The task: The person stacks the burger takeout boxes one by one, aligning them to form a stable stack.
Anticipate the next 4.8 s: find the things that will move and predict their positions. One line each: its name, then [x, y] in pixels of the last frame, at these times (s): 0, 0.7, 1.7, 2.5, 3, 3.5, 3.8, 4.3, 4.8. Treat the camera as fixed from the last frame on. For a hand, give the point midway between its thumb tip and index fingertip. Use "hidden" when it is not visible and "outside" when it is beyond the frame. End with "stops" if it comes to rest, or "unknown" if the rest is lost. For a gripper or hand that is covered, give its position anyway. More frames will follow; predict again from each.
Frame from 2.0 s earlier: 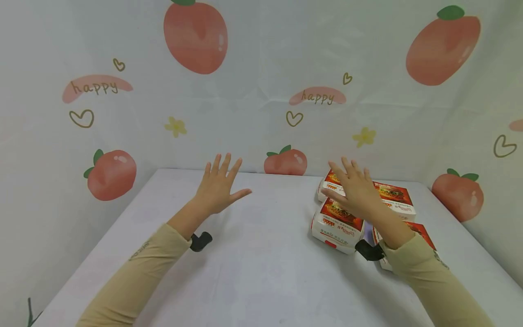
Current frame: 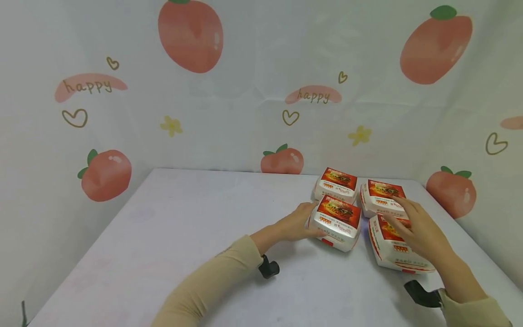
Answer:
red and white burger box: [335, 223] [336, 224] [327, 222] [282, 208] [267, 214] stops
left hand: [322, 218] [326, 224] [314, 222] [270, 211] [255, 218] [253, 220] [248, 219] stops
right hand: [389, 208] [404, 215] [406, 224] unknown

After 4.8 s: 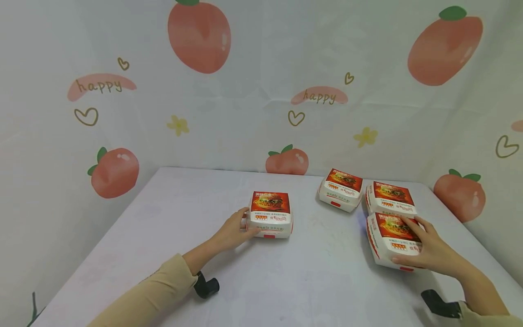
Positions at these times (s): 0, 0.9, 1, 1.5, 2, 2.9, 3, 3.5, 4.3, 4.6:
red and white burger box: [396, 240] [373, 220] [369, 218] [349, 206] [329, 199] [302, 193] [299, 193] [289, 194] [275, 195] [274, 196]
right hand: [400, 236] [375, 218] [371, 215] [349, 203] [328, 197] [300, 190] [297, 190] [285, 190] [272, 192] [270, 192]

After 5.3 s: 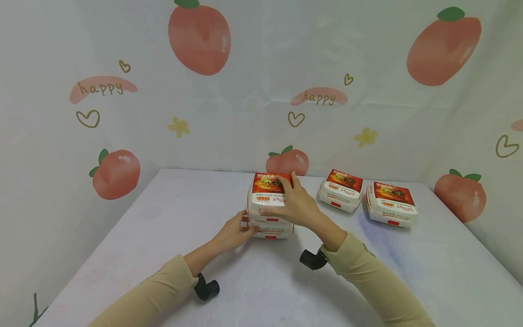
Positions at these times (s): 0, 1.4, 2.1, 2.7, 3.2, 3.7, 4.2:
left hand: [253, 222] [249, 208] [251, 204] unknown
right hand: [268, 194] [280, 185] [334, 185] [389, 192] [407, 205] [400, 210] [399, 211]

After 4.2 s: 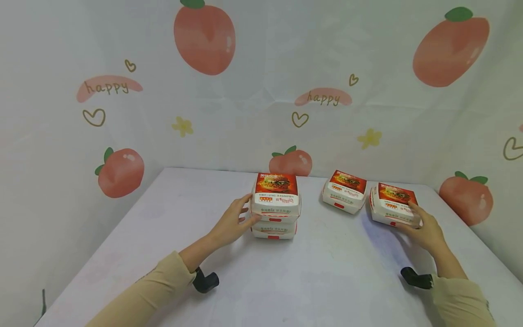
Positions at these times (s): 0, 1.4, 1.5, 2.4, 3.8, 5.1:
red and white burger box: [395, 205] [397, 183] [395, 180] [368, 171] [316, 169] [287, 175]
right hand: [403, 213] [406, 192] [404, 190] [379, 183] [328, 179] [296, 183]

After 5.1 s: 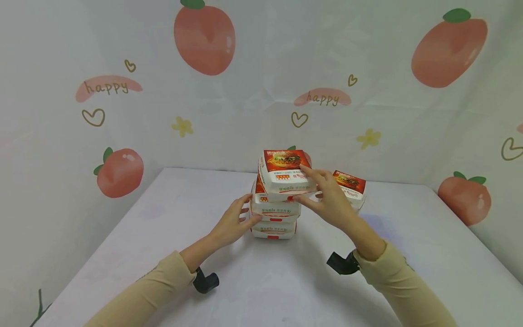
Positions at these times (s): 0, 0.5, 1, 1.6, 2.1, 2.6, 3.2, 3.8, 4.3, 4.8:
right hand: [296, 183] [293, 183] [289, 184] [285, 185] [285, 184] [286, 184] [286, 184] [304, 175] [341, 177] [360, 189]

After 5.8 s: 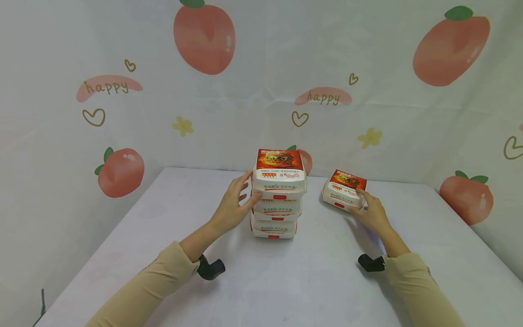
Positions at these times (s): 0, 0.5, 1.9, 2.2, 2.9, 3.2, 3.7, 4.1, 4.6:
red and white burger box: [345, 191] [345, 191] [351, 169] [348, 166] [345, 152] [343, 148] [341, 141] [336, 137] [324, 135]
right hand: [353, 200] [354, 199] [365, 181] [364, 176] [362, 166] [361, 162] [358, 156] [356, 152] [344, 149]

